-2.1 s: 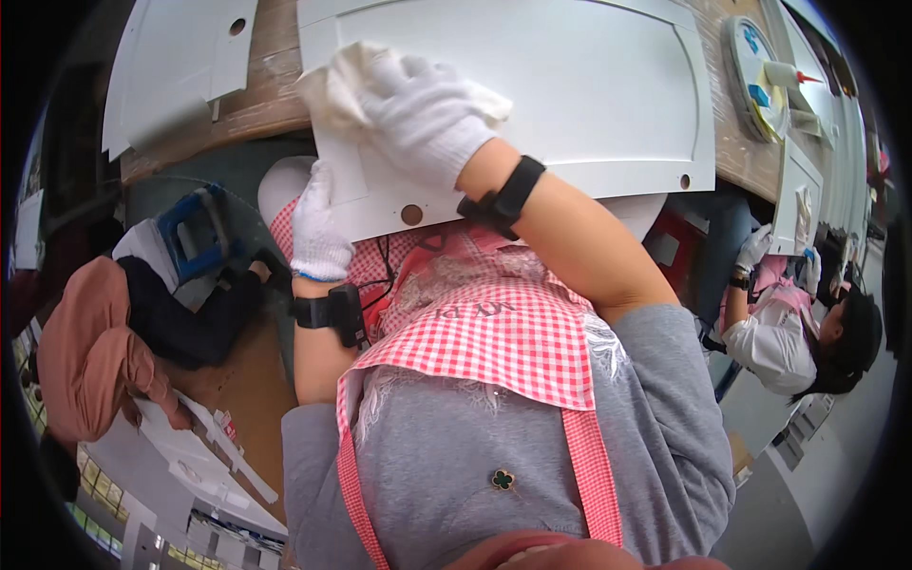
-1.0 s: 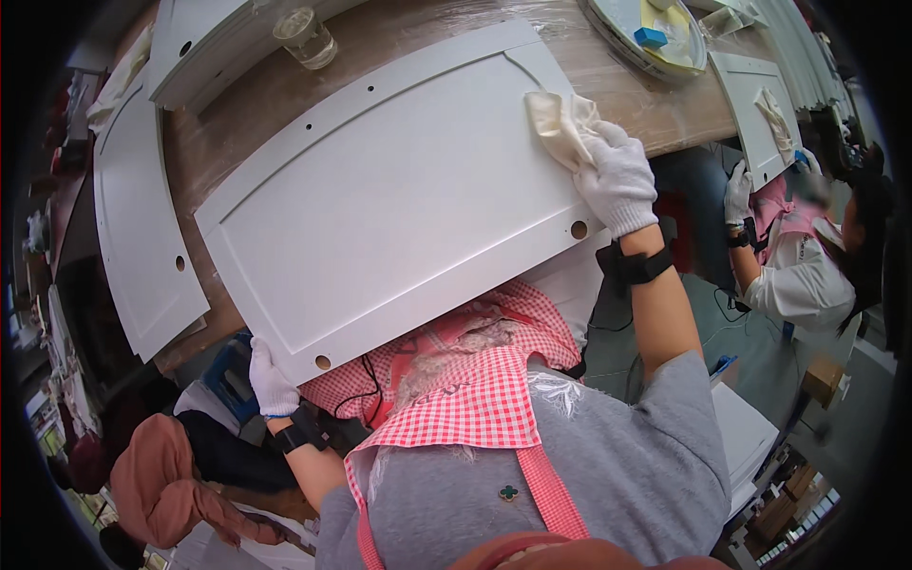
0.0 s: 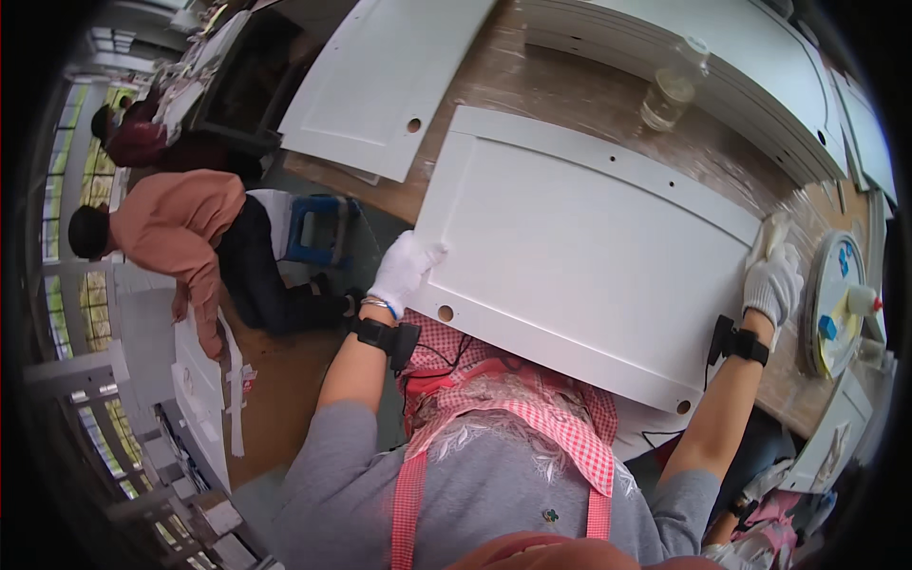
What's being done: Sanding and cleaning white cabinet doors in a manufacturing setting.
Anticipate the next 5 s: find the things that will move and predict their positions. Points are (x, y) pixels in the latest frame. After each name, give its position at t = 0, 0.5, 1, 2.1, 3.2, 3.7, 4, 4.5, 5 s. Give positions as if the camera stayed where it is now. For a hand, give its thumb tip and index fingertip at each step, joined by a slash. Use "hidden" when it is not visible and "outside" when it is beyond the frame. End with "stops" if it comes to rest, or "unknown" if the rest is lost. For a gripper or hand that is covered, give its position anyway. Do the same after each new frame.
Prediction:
white cabinet door: (587, 256) (593, 242) (575, 241) (575, 259) (578, 258) (604, 268) (601, 269) (600, 257) (601, 247)
cream wiping cloth: (772, 239) (554, 241) (710, 180) (732, 196) (745, 212) (536, 306) (758, 431) (741, 396) (716, 415)
left hand: (442, 244)/(430, 243) (461, 239)/(439, 237) (468, 242)/(448, 241) (438, 248)/(431, 245) (432, 243)/(427, 237) (426, 226)/(424, 221) (429, 221)/(427, 217) (353, 240)/(374, 249) (426, 266)/(440, 257)
right hand: (767, 253)/(778, 236) (582, 250)/(569, 230) (713, 193)/(726, 196) (730, 218)/(736, 213) (748, 211)/(753, 212) (543, 341)/(542, 330) (756, 431)/(759, 430) (736, 399)/(734, 396) (727, 397)/(730, 383)

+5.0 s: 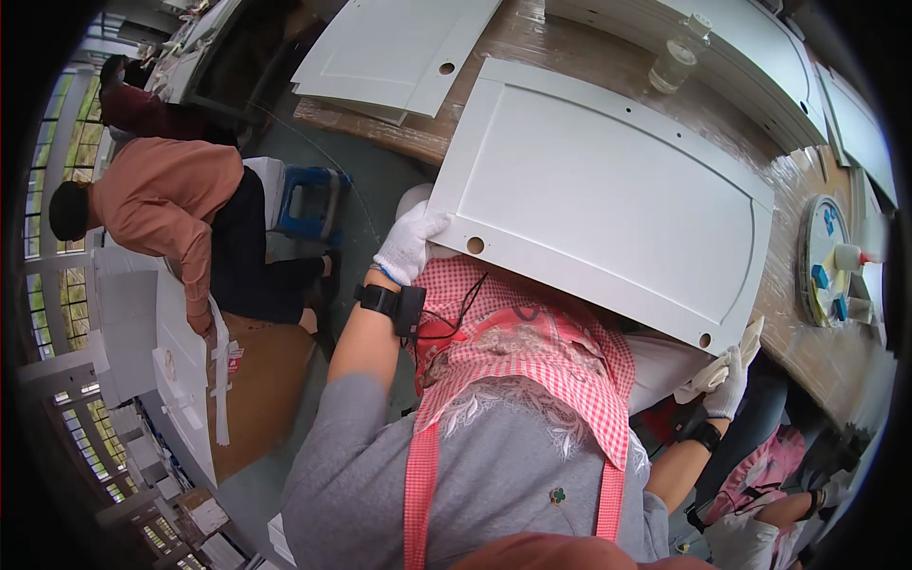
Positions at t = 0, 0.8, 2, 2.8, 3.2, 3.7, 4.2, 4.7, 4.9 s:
white cabinet door: (613, 199) (680, 116) (702, 4) outside stops
cream wiping cloth: (727, 363) (778, 368) (841, 134) (860, 148) (741, 175) stops
left hand: (444, 213)/(456, 208) (462, 129)/(471, 97) outside outside (572, 143)/(574, 117) (548, 144)/(542, 118) (537, 162)/(535, 128) (526, 167)/(533, 130) (534, 154)/(536, 120)
right hand: (733, 349)/(733, 338) (793, 353)/(785, 337) (840, 153)/(837, 156) (859, 175)/(861, 166) (780, 226)/(790, 214) (702, 267)/(709, 261) (619, 284)/(616, 290) (596, 341)/(584, 348) (609, 385)/(593, 388)

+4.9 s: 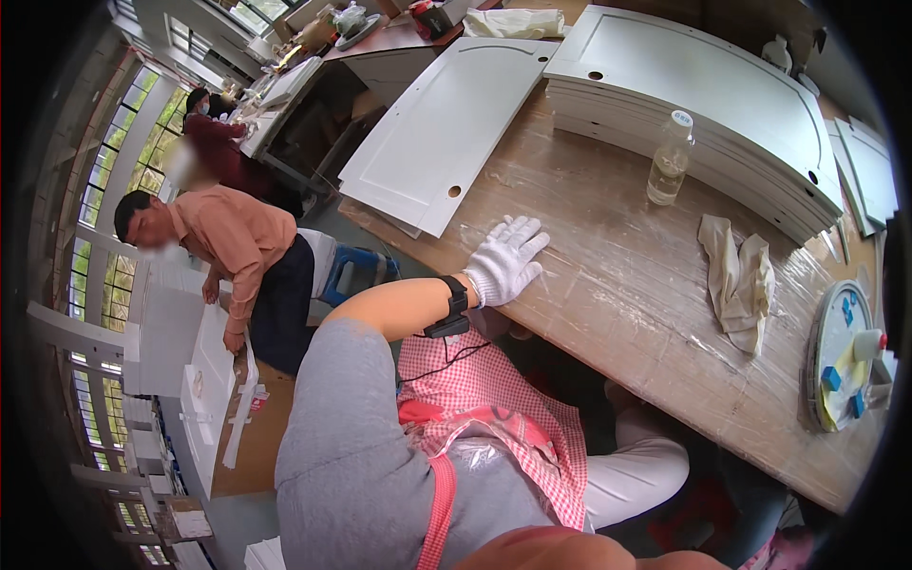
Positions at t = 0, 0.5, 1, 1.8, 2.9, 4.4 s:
small stack of white cabinet doors: (445, 128) (445, 128) (445, 128) (439, 135) (441, 142) (428, 217)
left hand: (536, 268)/(541, 235) (542, 303)/(548, 276) (468, 235)/(451, 197) (370, 163)/(369, 166) (376, 189)/(373, 197) (363, 322)/(371, 322)
right hand: (606, 491)/(592, 492) (695, 516)/(690, 499) (634, 405)/(632, 389) (458, 215)/(470, 226) (475, 230)/(490, 238) (535, 104)/(552, 102)

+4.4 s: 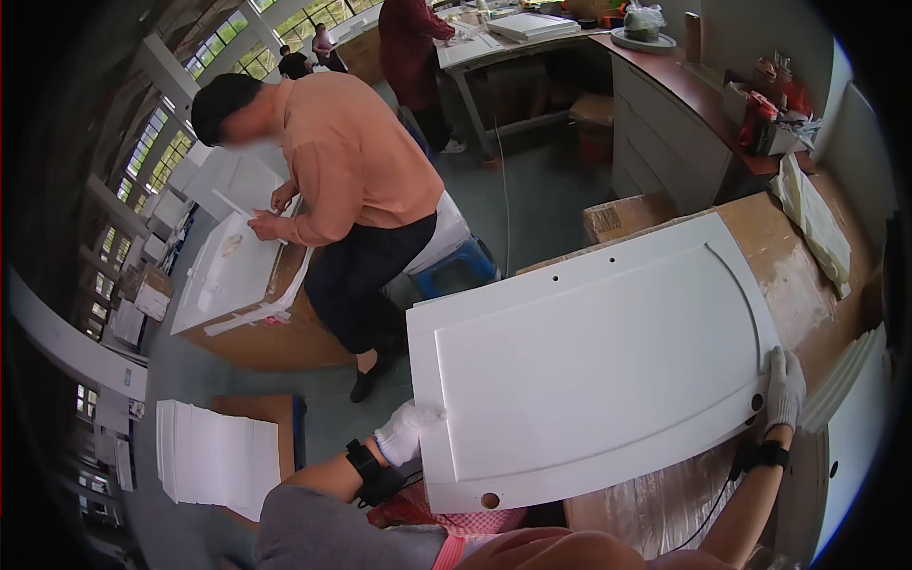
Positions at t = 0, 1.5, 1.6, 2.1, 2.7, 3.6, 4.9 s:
small stack of white cabinet doors: (598, 363) (598, 518) (599, 519) (598, 515) (642, 525) (643, 566) (643, 566)
left hand: (443, 413)/(450, 412) (546, 405)/(550, 406) (548, 406)/(552, 406) (509, 440)/(521, 414) (571, 453)/(571, 447) outside/(732, 543) unknown

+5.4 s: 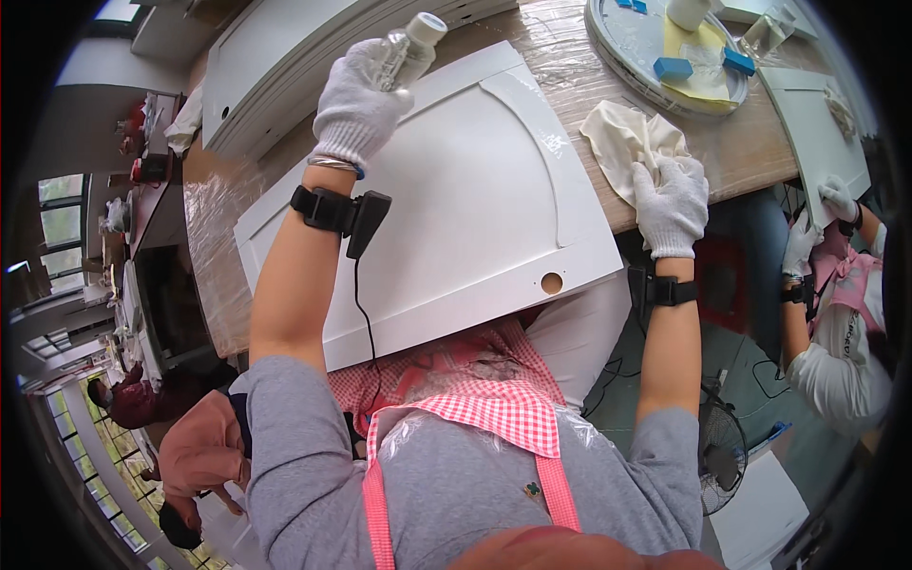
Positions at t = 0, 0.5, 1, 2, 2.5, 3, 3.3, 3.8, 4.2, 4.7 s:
small stack of white cabinet doors: (428, 211) (428, 211) (405, 192) (410, 193) (424, 220) (428, 233) stops
cream wiping cloth: (630, 142) (643, 140) (615, 143) (533, 155) (522, 116) (511, 113) (502, 87) (510, 101) (454, 72) (367, 117)
clear plastic bottle with white cap: (399, 60) (306, 88) (314, 93) stops
left hand: (404, 87)/(381, 51) (348, 101)/(305, 95) (462, 299)/(449, 258) (465, 303)/(448, 274) (453, 329)/(444, 289) (448, 339)/(439, 301) (444, 341)/(438, 303) stops
right hand: (638, 169)/(654, 160) (657, 159)/(673, 154) (460, 216)/(468, 188) (440, 212)/(449, 192) (556, 116)/(563, 109) (547, 119)/(547, 107) (534, 79)/(541, 71) (547, 97)/(550, 89) (470, 76)/(486, 77) (401, 106)/(411, 96)

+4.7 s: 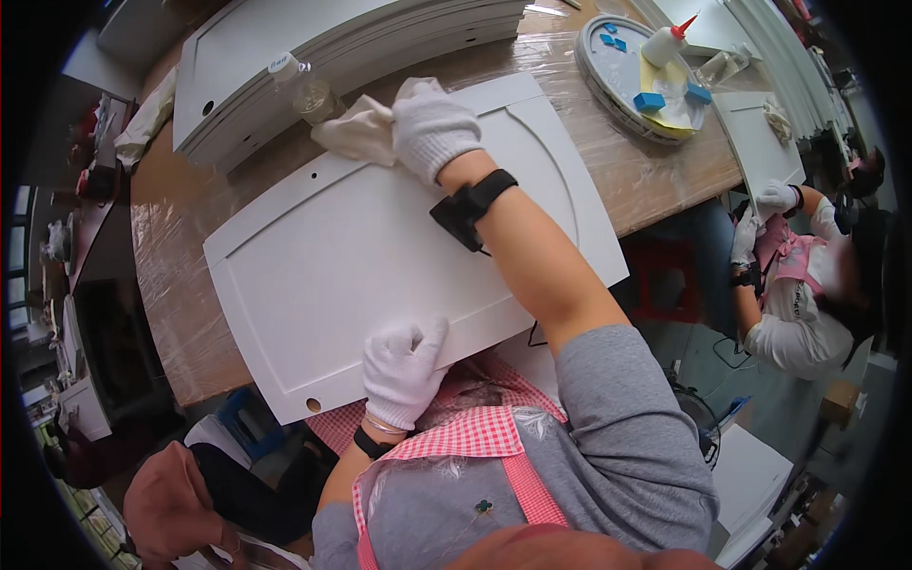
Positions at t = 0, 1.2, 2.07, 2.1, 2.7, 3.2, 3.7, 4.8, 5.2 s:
small stack of white cabinet doors: (406, 254) (398, 252) (359, 272) (357, 273) (359, 275) (332, 283) (325, 291) (368, 256) (330, 282)
cream wiping cloth: (362, 131) (482, 264) (360, 320) (321, 351) (305, 360) (493, 181) (222, 235) (269, 305) (502, 105)
left hand: (444, 361)/(441, 321) (408, 364)/(388, 317) (332, 386)/(280, 360) (329, 384)/(279, 358) (339, 385)/(289, 358) (364, 389)/(331, 362) (382, 371)/(368, 352) (391, 385)/(374, 362) (391, 390)/(371, 367)
right hand: (400, 122)/(407, 113) (524, 271)/(526, 263) (408, 321)/(409, 301) (369, 345)/(367, 326) (335, 368)/(331, 355) (506, 193)/(506, 174) (237, 256)/(238, 245) (293, 299)/(299, 287) (489, 117)/(498, 104)

